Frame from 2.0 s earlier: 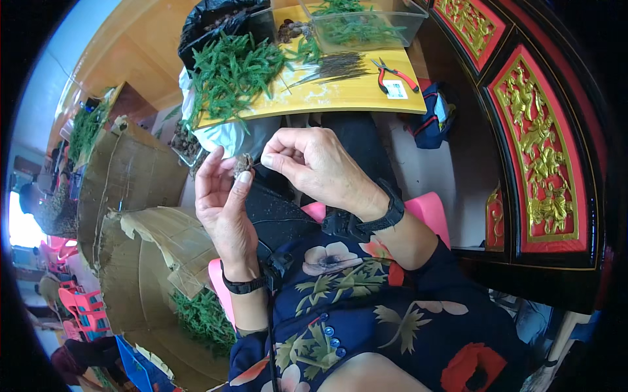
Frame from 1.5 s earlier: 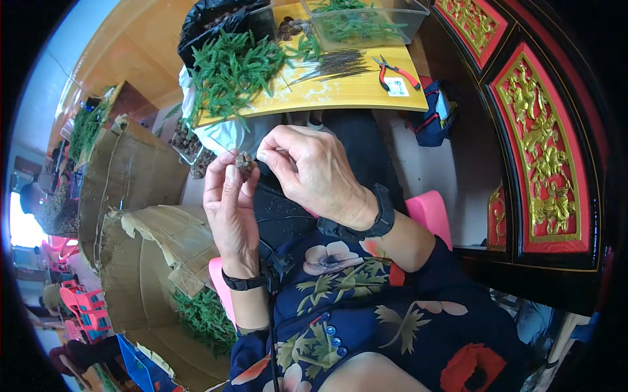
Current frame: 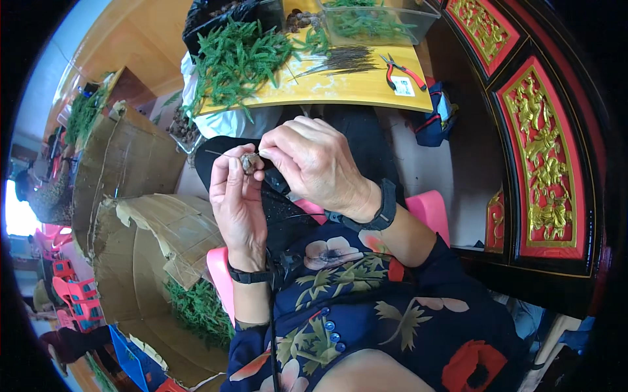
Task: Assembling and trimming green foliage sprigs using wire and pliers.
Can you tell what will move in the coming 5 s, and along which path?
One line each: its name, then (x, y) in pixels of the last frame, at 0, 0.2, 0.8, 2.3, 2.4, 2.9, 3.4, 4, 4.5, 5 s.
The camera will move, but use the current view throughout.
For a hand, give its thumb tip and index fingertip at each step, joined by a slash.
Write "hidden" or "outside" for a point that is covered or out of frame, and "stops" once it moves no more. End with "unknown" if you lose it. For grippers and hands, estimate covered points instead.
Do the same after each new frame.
small brown pine cone: (250, 163) (250, 163) (261, 176) (258, 171) (257, 171) (254, 172) (257, 176) (251, 182) (268, 180) (274, 172)
thin metal wire: (232, 157) (231, 156) (243, 163) (253, 149) (253, 148) (243, 151) (250, 150) (256, 157) (269, 164) (275, 161)
left hand: (236, 160)/(242, 151) (234, 158)/(240, 153) (241, 164)/(251, 162) (251, 162)/(262, 164) (249, 161)/(260, 162) (243, 163)/(254, 162) (246, 167)/(251, 158) (245, 171)/(240, 154) (261, 173)/(259, 153) (266, 171)/(256, 148)
right hand: (272, 149)/(278, 146) (272, 153)/(275, 148) (283, 154)/(283, 147) (268, 152)/(266, 157) (267, 157)/(265, 159) (269, 149)/(265, 152) (272, 151)/(270, 155) (280, 152)/(268, 146) (277, 167)/(265, 159) (286, 163)/(285, 157)

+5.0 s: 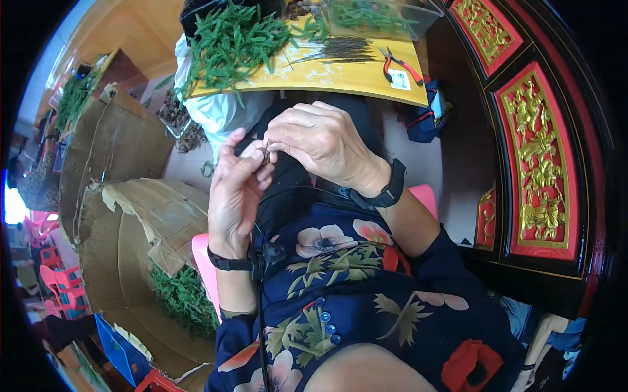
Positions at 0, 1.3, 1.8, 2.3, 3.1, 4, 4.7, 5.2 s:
small brown pine cone: (265, 157) (272, 151) (284, 126) (302, 143) (296, 117) (273, 157) (292, 164) hidden
thin metal wire: (267, 145) hidden (289, 107) (305, 123) hidden hidden hidden hidden
green foliage sprig: hidden hidden hidden (179, 68) (236, 100) (247, 123) (259, 134) (259, 136)
left hand: (257, 155)/(248, 131) (278, 148)/(247, 124) (222, 89)/(207, 83) (179, 76)/(177, 77) (220, 111)/(226, 99) (232, 135)/(233, 119) (256, 141)/(249, 128) (248, 133)/(258, 126)
right hand: (278, 147)/(277, 141) (285, 144)/(286, 139) (298, 112)/(293, 119) (314, 132)/(308, 135) (322, 94)/(313, 98) (285, 139)/(289, 140) (300, 139)/(308, 138) (291, 139)/(303, 137)

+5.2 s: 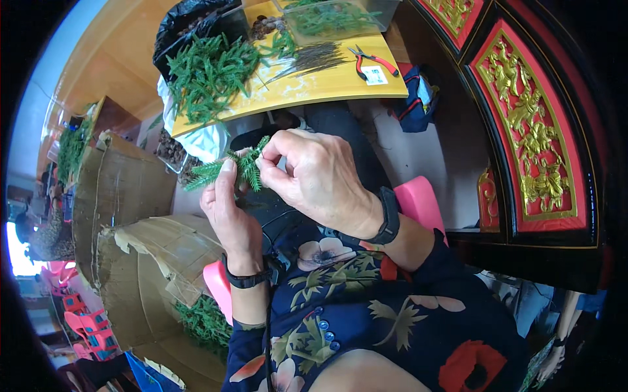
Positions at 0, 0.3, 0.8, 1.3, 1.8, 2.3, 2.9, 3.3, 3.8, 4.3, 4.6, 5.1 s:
small brown pine cone: hidden hidden hidden hidden hidden (275, 169) (267, 175) (269, 177) (267, 178) (270, 172) (259, 167) (248, 170)
green foliage sprig: (238, 166) (251, 161) (250, 158) (250, 155) (254, 156) (248, 154) (243, 151) (242, 149) (244, 151) (250, 157) (243, 159) (233, 159)
left hand: (228, 164)/(236, 155) (235, 161)/(245, 154) (242, 158)/(252, 163) (236, 159)/(243, 143) (243, 159)/(251, 141) (221, 160)/(229, 153) (221, 162)/(226, 153) (221, 162)/(226, 152) (224, 163)/(229, 154) (241, 162)/(247, 156) (228, 163)/(234, 153) (217, 162)/(225, 154)
right hand: (268, 163)/(278, 158) (275, 152)/(283, 151) (272, 151)/(279, 148) (269, 147)/(272, 141) (275, 145)/(274, 140) (285, 148)/(287, 145) (274, 155)/(279, 152) (272, 158)/(279, 156) (270, 158)/(277, 156) (270, 151)/(277, 151) (262, 168)/(267, 139) (254, 176)/(267, 131)

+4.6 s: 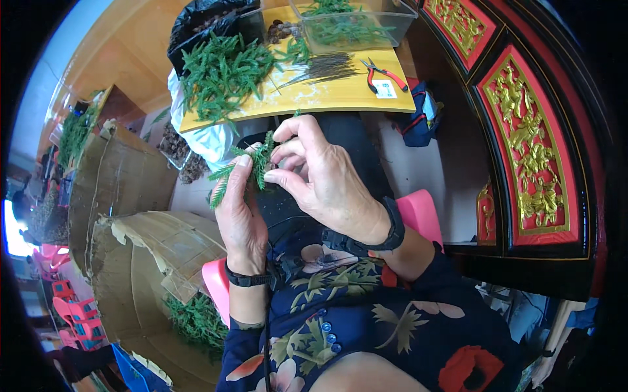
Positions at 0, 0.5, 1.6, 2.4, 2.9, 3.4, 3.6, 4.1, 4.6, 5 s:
small brown pine cone: (272, 169) (260, 171) hidden (264, 189) (262, 195) (265, 191) (261, 192) (253, 201) (254, 196) (255, 191)
green foliage sprig: (255, 160) (245, 159) (243, 165) (235, 178) (245, 184) (249, 178) (248, 178) (263, 191) (245, 169) (255, 179)
left hand: (240, 162)/(247, 153) (229, 160)/(237, 153) (251, 167)/(249, 161) (253, 172)/(253, 168) (246, 172)/(249, 175) (251, 173)/(255, 177) (253, 170)/(255, 175) (247, 172)/(245, 187) (260, 161)/(261, 167) (248, 168)/(253, 173)
right hand: (275, 170)/(283, 142) (267, 177)/(283, 134) (266, 180)/(285, 133) (282, 179)/(285, 134) (255, 164)/(253, 164) (262, 154)/(261, 151) (265, 154)/(261, 151) (273, 171)/(259, 164) (275, 155)/(270, 142) (267, 155)/(240, 143)

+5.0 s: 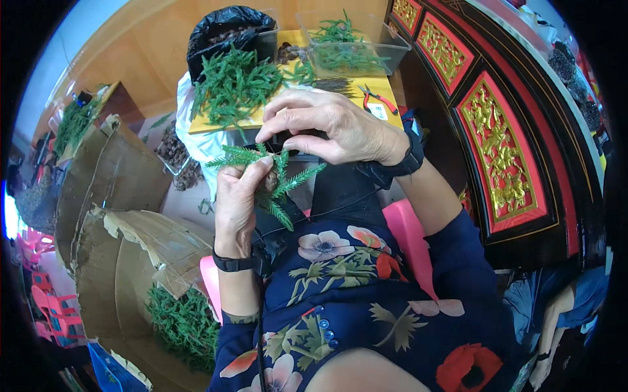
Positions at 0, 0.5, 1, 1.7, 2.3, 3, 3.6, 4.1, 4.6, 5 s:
small brown pine cone: (270, 181) hidden hidden (259, 179) (254, 189) (243, 178) (242, 186) (234, 175) (234, 188) (235, 182)
green foliage sprig: (271, 171) (265, 171) (256, 160) (256, 172) (258, 182) (232, 170) (244, 178) (223, 171) (238, 181) (228, 175)
red-handled pliers: (374, 99) (374, 99) (368, 95) (359, 91) (269, 142) (254, 137) (247, 140) (248, 141) (238, 139) (244, 138)
left hand: (267, 160)/(269, 166) (259, 158)/(263, 162) (263, 150)/(259, 146) (249, 159)/(249, 155) (244, 170)/(249, 160) (237, 160)/(239, 156) (230, 163)/(236, 158) (226, 160)/(222, 154) (220, 167)/(224, 161) (229, 160)/(225, 154)
right hand: (289, 147)/(271, 133) (277, 150)/(268, 144) (338, 107)/(355, 98) (358, 100)/(364, 99) (314, 140)/(287, 129) (300, 136)/(288, 124) (295, 133)/(273, 121) (288, 147)/(285, 134) (277, 135)/(265, 119) (281, 137)/(278, 126)

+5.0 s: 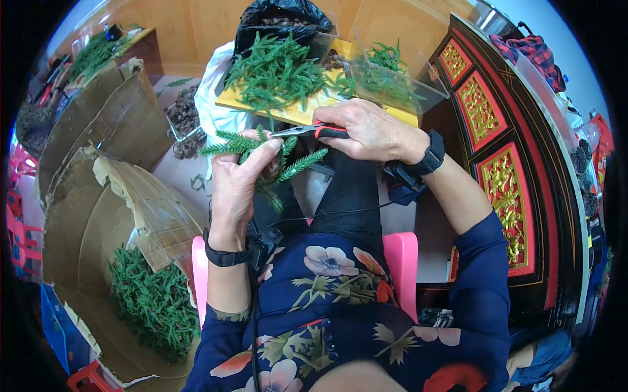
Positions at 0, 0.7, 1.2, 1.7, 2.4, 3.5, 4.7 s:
small brown pine cone: (271, 169) (264, 158) (262, 160) (260, 161) (259, 160) (262, 155) (261, 143)
green foliage sprig: (265, 160) (250, 152) (249, 153) (250, 152) (249, 152) (253, 152) (251, 142)
red-handled pliers: (316, 129) (302, 138) (299, 139) (298, 138) (297, 137) (297, 134) (293, 124)
left hand: (273, 145)/(269, 137) (257, 135)/(256, 134) (255, 134)/(252, 135) (256, 135)/(252, 134) (255, 134)/(254, 133) (256, 136)/(257, 134) (255, 131)/(252, 125)
right hand: (328, 141)/(327, 128) (313, 156)/(323, 148) (312, 156)/(323, 145) (315, 154)/(325, 144) (313, 155)/(323, 144) (313, 148)/(323, 141) (321, 146)/(324, 137)

